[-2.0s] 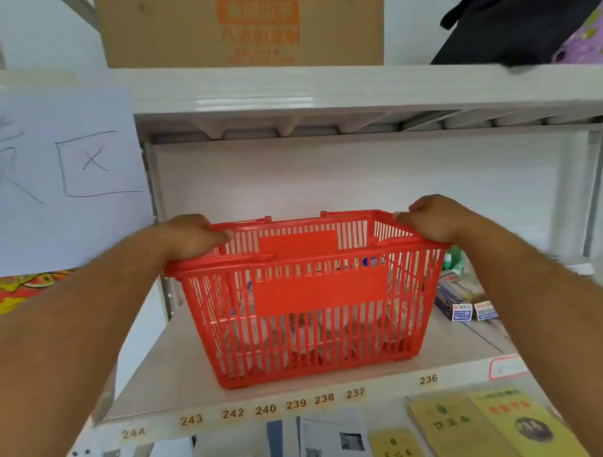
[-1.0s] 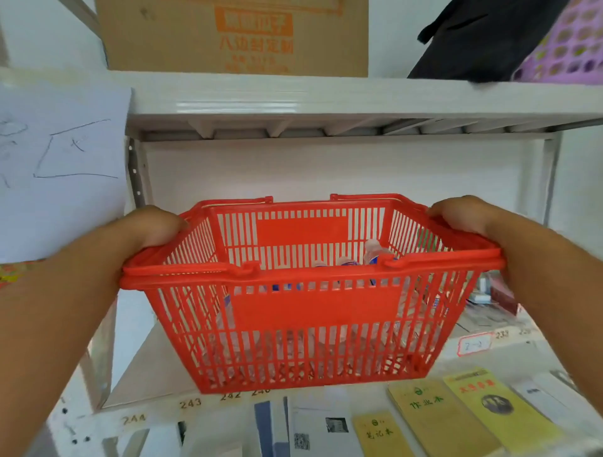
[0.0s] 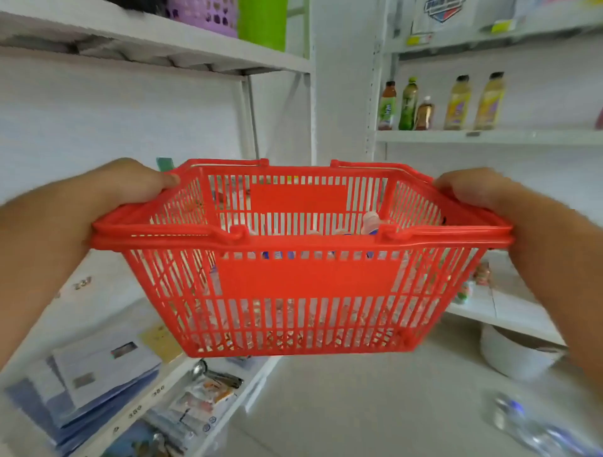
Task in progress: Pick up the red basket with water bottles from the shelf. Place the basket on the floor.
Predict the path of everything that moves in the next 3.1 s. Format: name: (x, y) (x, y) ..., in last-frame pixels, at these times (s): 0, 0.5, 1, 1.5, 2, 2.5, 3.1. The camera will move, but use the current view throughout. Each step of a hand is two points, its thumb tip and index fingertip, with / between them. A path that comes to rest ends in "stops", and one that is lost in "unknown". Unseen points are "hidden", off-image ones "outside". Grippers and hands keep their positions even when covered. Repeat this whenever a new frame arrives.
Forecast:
red plastic shopping basket: (301, 259) (487, 326) (593, 383) outside outside outside outside
water bottle with blue label: (371, 234) (594, 331) outside outside outside outside outside
water bottle with blue label: hidden (528, 326) outside outside outside outside outside
water bottle with blue label: hidden (487, 319) (587, 409) outside outside outside outside
water bottle with blue label: hidden (441, 312) (538, 391) (592, 421) outside outside outside
left hand: (190, 180)/(163, 198) (385, 248)/(374, 261) (488, 306)/(484, 319) (543, 340)/(538, 347) (579, 393)/(572, 403) (568, 446)/(559, 452) outside
right hand: (430, 187)/(434, 203) outside outside outside outside outside outside

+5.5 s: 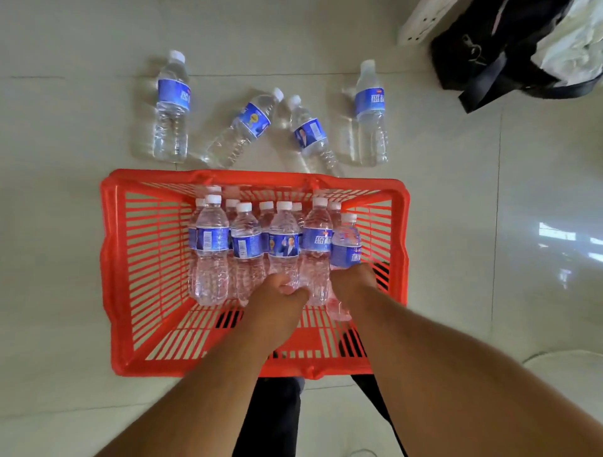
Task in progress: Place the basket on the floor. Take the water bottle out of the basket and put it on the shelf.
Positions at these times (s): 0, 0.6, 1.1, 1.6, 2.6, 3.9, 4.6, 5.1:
water bottle with blue label: (345, 266) (341, 290) hidden hidden hidden hidden hidden hidden
left hand: (306, 281)/(289, 269) (286, 300)/(277, 282) unknown
right hand: (337, 280)/(338, 273) (324, 305)/(333, 294) unknown

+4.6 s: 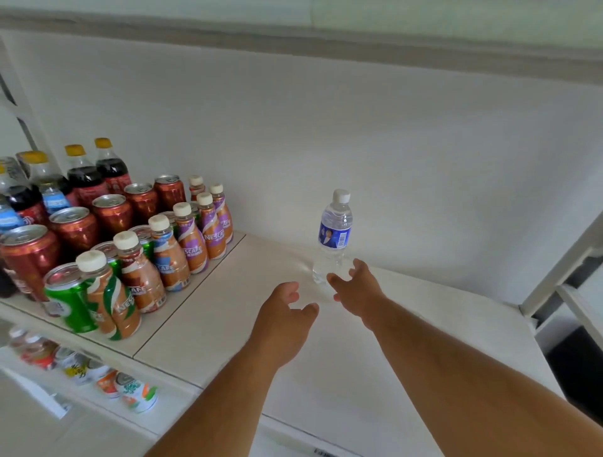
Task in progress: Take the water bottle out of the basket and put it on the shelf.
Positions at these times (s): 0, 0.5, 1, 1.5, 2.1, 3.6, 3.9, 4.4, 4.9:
water bottle with blue label: outside outside outside outside outside outside outside outside (342, 299)
left hand: (315, 297)/(297, 277) outside outside outside outside unknown
right hand: (328, 273)/(354, 259) outside outside outside outside unknown

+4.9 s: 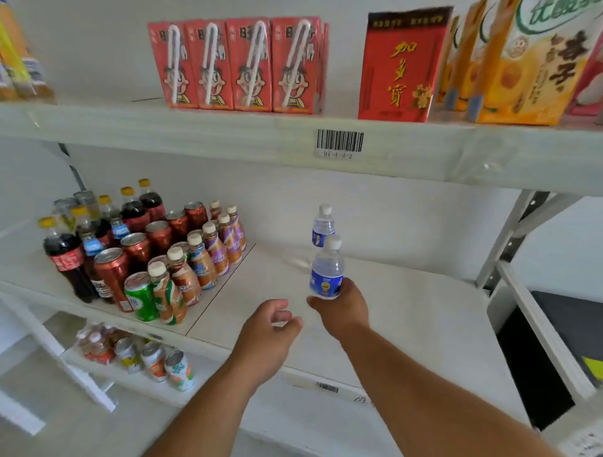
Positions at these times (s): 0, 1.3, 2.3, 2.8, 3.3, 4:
water bottle with blue label: (326, 281) (318, 263) (318, 243) stops
left hand: (300, 314)/(290, 298) (309, 295)/(301, 284) (303, 304)/(293, 293) outside outside outside
right hand: (311, 299)/(324, 288) (306, 278)/(324, 273) (304, 285)/(328, 277) outside outside outside

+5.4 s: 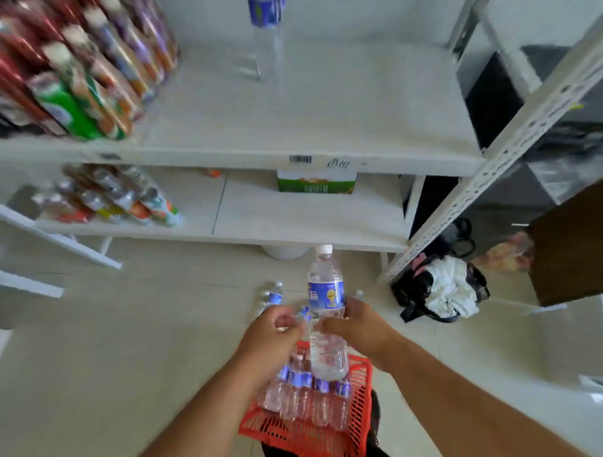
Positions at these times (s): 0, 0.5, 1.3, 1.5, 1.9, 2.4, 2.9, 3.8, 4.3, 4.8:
water bottle with blue label: (327, 313) (312, 199) (262, 74) (264, 62) (266, 47) (266, 60) (260, 41) (258, 35) stops
left hand: (304, 324)/(296, 311) (264, 218)/(253, 199) (219, 101)/(206, 90) (246, 71)/(230, 65) (253, 74)/(239, 67) (258, 78)/(246, 74) (259, 63)/(246, 59) (243, 90)/(231, 85) (209, 258)/(199, 246) (246, 328)/(237, 308)
right hand: (317, 329)/(320, 315) (294, 226)/(298, 211) (243, 102)/(268, 83) (250, 87)/(271, 70) (250, 69)/(272, 53) (258, 80)/(279, 73) (251, 62)/(273, 59) (254, 94)/(284, 90) (252, 249)/(279, 240) (299, 356)/(324, 346)

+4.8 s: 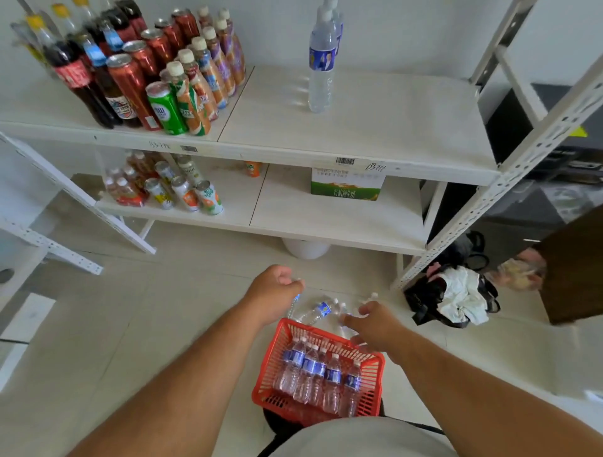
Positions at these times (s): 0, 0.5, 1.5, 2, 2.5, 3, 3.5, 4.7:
water bottle with blue label: (307, 373) (307, 373) (308, 371) (313, 372) (341, 310) (368, 234) (357, 162) (324, 84)
left hand: (304, 282)/(293, 271) (333, 327)/(322, 319) (301, 374)/(294, 370) (305, 364)/(299, 362) (319, 313)/(313, 306) (334, 247)/(320, 233) (327, 169)/(311, 156) (322, 101)/(308, 97)
right hand: (338, 316)/(357, 314) (361, 341)/(375, 350) (303, 373)/(312, 381) (306, 374)/(315, 381) (333, 322)/(339, 321) (361, 257)/(365, 254) (335, 178)/(355, 162) (312, 100)/(328, 91)

